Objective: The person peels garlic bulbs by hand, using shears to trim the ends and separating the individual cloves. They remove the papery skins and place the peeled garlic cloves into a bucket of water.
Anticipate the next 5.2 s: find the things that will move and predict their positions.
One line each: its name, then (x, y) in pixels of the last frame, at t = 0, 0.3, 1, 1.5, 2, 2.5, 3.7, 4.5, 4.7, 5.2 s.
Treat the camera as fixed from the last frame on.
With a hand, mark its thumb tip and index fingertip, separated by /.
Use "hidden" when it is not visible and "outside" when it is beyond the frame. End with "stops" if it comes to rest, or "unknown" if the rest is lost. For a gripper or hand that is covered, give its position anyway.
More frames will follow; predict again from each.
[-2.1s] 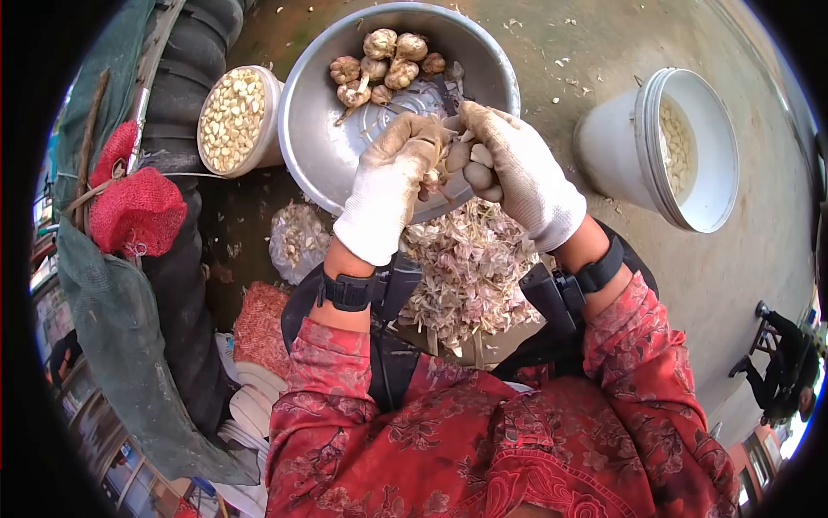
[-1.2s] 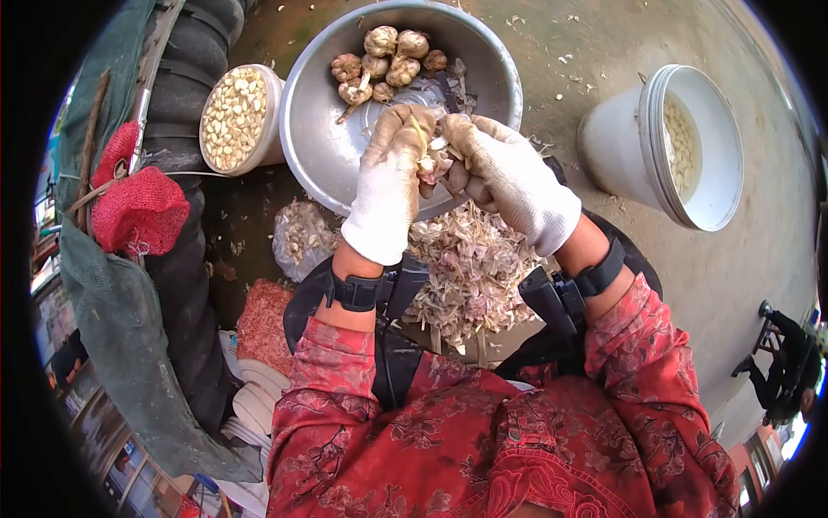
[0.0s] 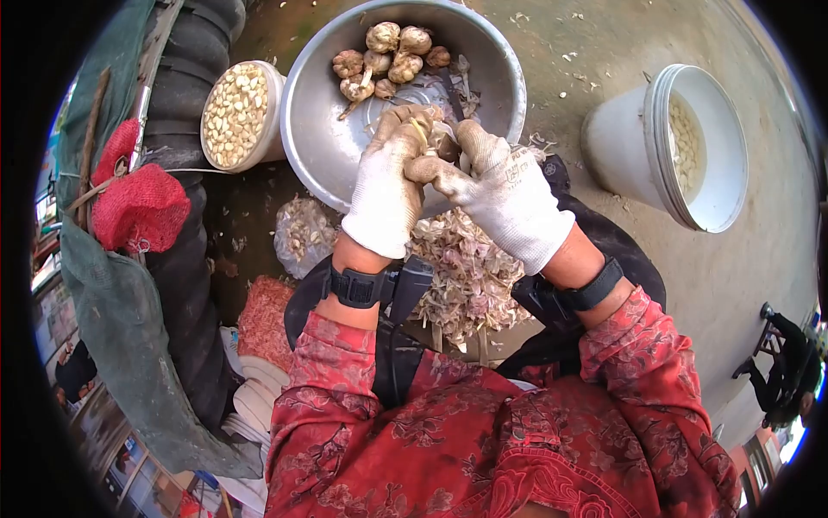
partly peeled garlic bulb: (437, 140) (436, 136) (441, 144) (448, 127) hidden hidden (721, 125) hidden hidden hidden
orange-handled shears: hidden hidden hidden (419, 119) (419, 119) (419, 119) (419, 119) (419, 119) (419, 119) (407, 103)
left hand: (411, 129)/(421, 111) (428, 147)/(441, 124) (419, 123)/(439, 105) (452, 142)/(457, 119) (454, 136)/(448, 133) (452, 155)/(453, 150) (475, 156)/(484, 159) (504, 255)/(519, 243) (453, 184)/(460, 189) (355, 102)/(335, 82)
right hand: (432, 167)/(456, 153) (435, 167)/(447, 150) (464, 124)/(447, 148) (475, 117)/(462, 142) (468, 103)/(467, 139) (454, 126)/(464, 140) (734, 125)/(717, 92) (473, 78)/(474, 96) (432, 110)/(449, 113) (410, 129)/(421, 110)

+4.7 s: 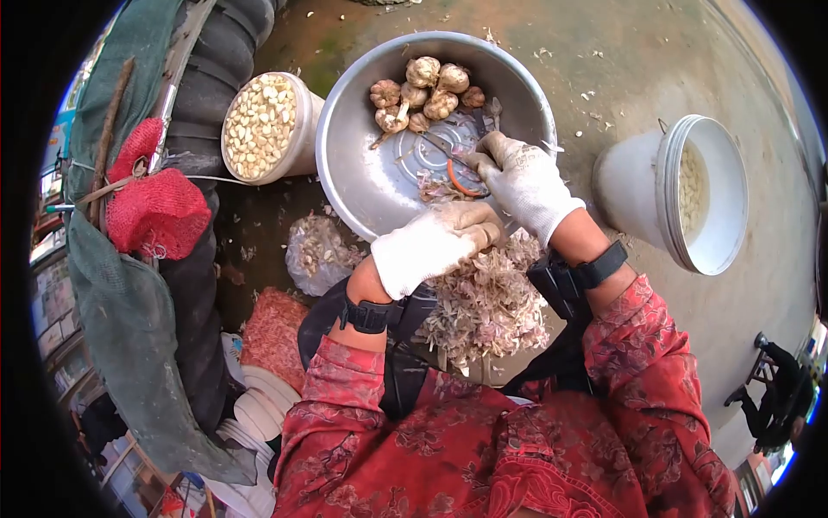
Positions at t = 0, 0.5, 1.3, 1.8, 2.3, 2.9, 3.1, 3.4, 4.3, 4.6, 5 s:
orange-handled shears: (452, 158) (442, 143) (456, 158) (490, 131) (493, 156) (493, 210) (485, 210) (466, 198) hidden hidden hidden
whole garlic bulb with long stem: (386, 93) (386, 93) (386, 93) (442, 168) (458, 160) (428, 201) (425, 194) (424, 199) (440, 224) (448, 216) (442, 223)
left hand: (491, 235)/(494, 238) (392, 137)/(373, 113) (412, 129)/(383, 120) (450, 174)/(430, 172) (450, 160)/(458, 145) (407, 160)/(442, 182) (398, 157)/(443, 173) (399, 163)/(438, 173) (425, 173)/(453, 184) (435, 176)/(456, 186) (433, 183)/(456, 194)
right hand: (474, 159)/(487, 162) (445, 169)/(455, 150) (455, 168)/(469, 163) (477, 111)/(483, 143) (485, 135)/(480, 149) (483, 175)/(477, 200) (479, 186)/(468, 198) (467, 198)/(466, 199) (451, 231)/(443, 221) (454, 219)/(441, 217) (442, 232)/(441, 235)

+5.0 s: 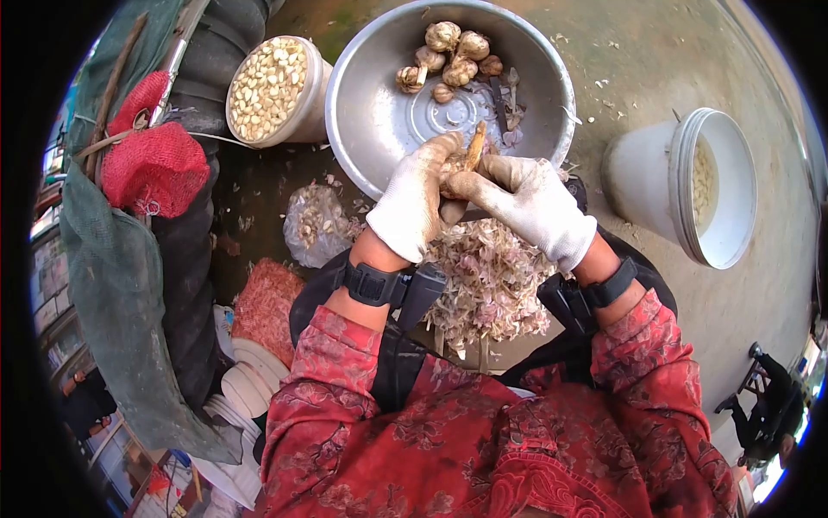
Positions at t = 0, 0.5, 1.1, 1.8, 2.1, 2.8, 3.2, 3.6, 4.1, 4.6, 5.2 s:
orange-handled shears: hidden hidden hidden hidden hidden hidden hidden hidden hidden (528, 237) (504, 228)
whole garlic bulb with long stem: (458, 171) (451, 174) (427, 153) (445, 177) (452, 180) (459, 179) (430, 154) (445, 168) (458, 181) (469, 176) (464, 172)
left hand: (448, 137)/(471, 150) (438, 133)/(468, 146) (403, 110)/(444, 130) (441, 132)/(464, 150) (452, 134)/(475, 145) (454, 131)/(473, 142) (414, 110)/(444, 124) (433, 115)/(452, 129) (452, 130)/(473, 149) (464, 131)/(484, 149) (458, 126)/(478, 139)
right hand: (458, 181)/(454, 189) (450, 211)/(458, 209) (473, 174)/(473, 181) (475, 175)/(465, 181) (466, 186)/(451, 194) (459, 210)/(461, 204) (461, 203)/(459, 203) (485, 167)/(472, 170) (476, 182)/(463, 191) (482, 169)/(462, 192) (465, 205)/(466, 207)

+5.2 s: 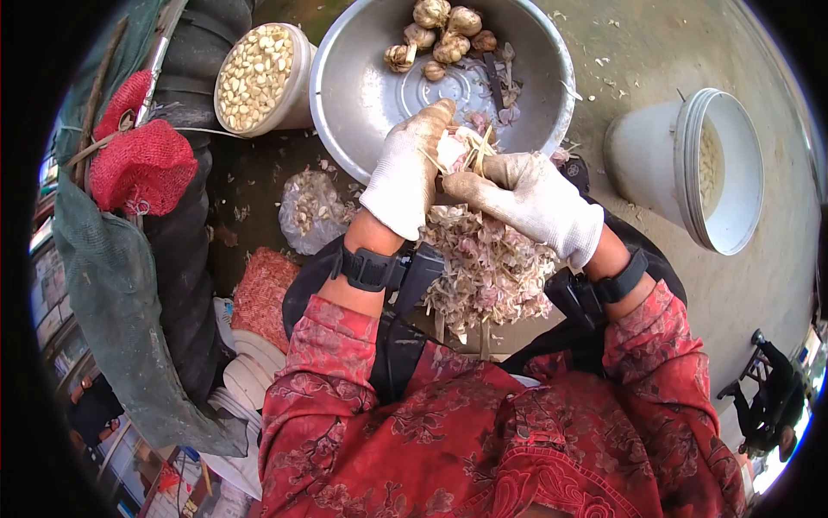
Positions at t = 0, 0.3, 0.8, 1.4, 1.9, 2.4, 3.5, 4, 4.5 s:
orange-handled shears: (499, 211) (485, 206) (464, 198) hidden hidden (472, 197) (533, 219) (532, 225) hidden
whole garlic bulb with long stem: (454, 152) (440, 139) (439, 144) (454, 153) (455, 155) (437, 141) (459, 152) (468, 158) (465, 156)
left hand: (446, 102)/(470, 116) (427, 95)/(448, 112) (426, 96)/(446, 107) (449, 102)/(469, 127) (453, 119)/(472, 125) (421, 93)/(455, 115) (460, 106)/(484, 130) (471, 114)/(482, 119) (457, 116)/(479, 127)
right hand: (455, 186)/(458, 188) (444, 234)/(458, 226) (476, 150)/(462, 161) (467, 165)/(454, 173) (459, 187)/(461, 186) (467, 184)/(465, 180) (484, 155)/(461, 163) (484, 151)/(459, 161) (473, 160)/(462, 166)

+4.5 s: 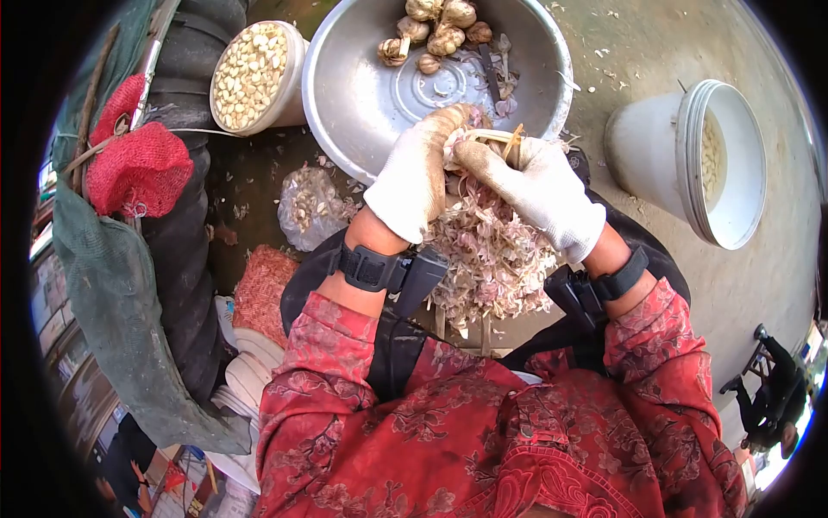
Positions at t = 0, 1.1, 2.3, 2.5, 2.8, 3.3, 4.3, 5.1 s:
orange-handled shears: hidden hidden (536, 216) hidden hidden hidden (457, 193) (533, 240)
whole garlic bulb with long stem: (458, 150) (436, 137) (459, 153) (463, 163) (464, 153) (428, 130) (444, 143) (455, 147)
left hand: (450, 109)/(473, 120) (416, 84)/(448, 101) (447, 89)/(478, 115) (466, 107)/(480, 131) (453, 100)/(478, 129) (400, 86)/(446, 118) (425, 83)/(450, 101) (441, 94)/(470, 109)
right hand: (465, 154)/(455, 160) (487, 139)/(474, 136) (481, 149)/(458, 157) (473, 166)/(462, 178) (463, 183)/(459, 186) (456, 223)/(457, 204) (486, 148)/(474, 159) (488, 158)/(459, 179)

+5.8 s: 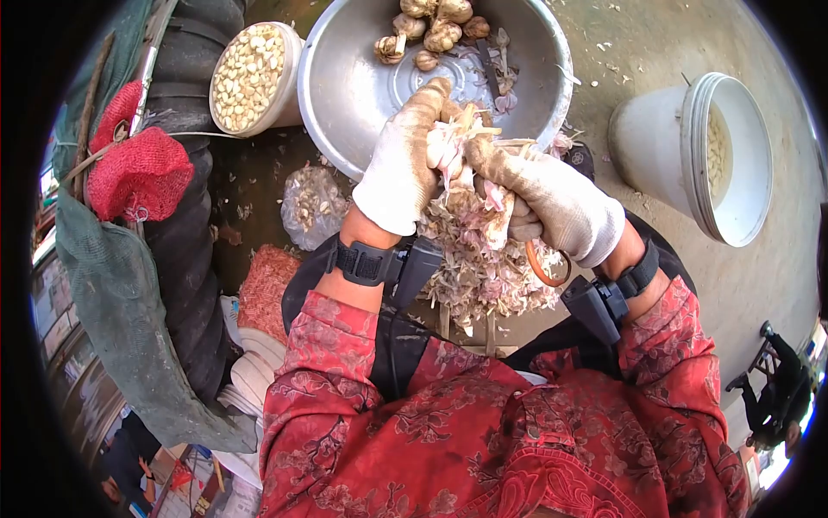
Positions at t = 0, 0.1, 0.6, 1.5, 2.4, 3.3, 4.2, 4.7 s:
orange-handled shears: (533, 243) (532, 243) (538, 235) hidden (500, 198) (536, 233) (543, 224) (540, 224)
whole garlic bulb with long stem: (449, 146) (448, 146) (452, 152) (444, 132) (454, 140) (470, 141) (427, 128) (444, 144)
left hand: (428, 94)/(462, 99) (436, 96)/(463, 101) (444, 95)/(470, 122) (426, 83)/(443, 97) (441, 82)/(454, 116) (463, 104)/(480, 110) (400, 75)/(444, 97) (431, 92)/(460, 113)
right hand: (492, 158)/(495, 191) (492, 155)/(494, 189) (475, 155)/(466, 184) (452, 225)/(465, 210) (481, 134)/(469, 157) (485, 145)/(473, 186) (470, 159)/(464, 160) (479, 147)/(462, 166)

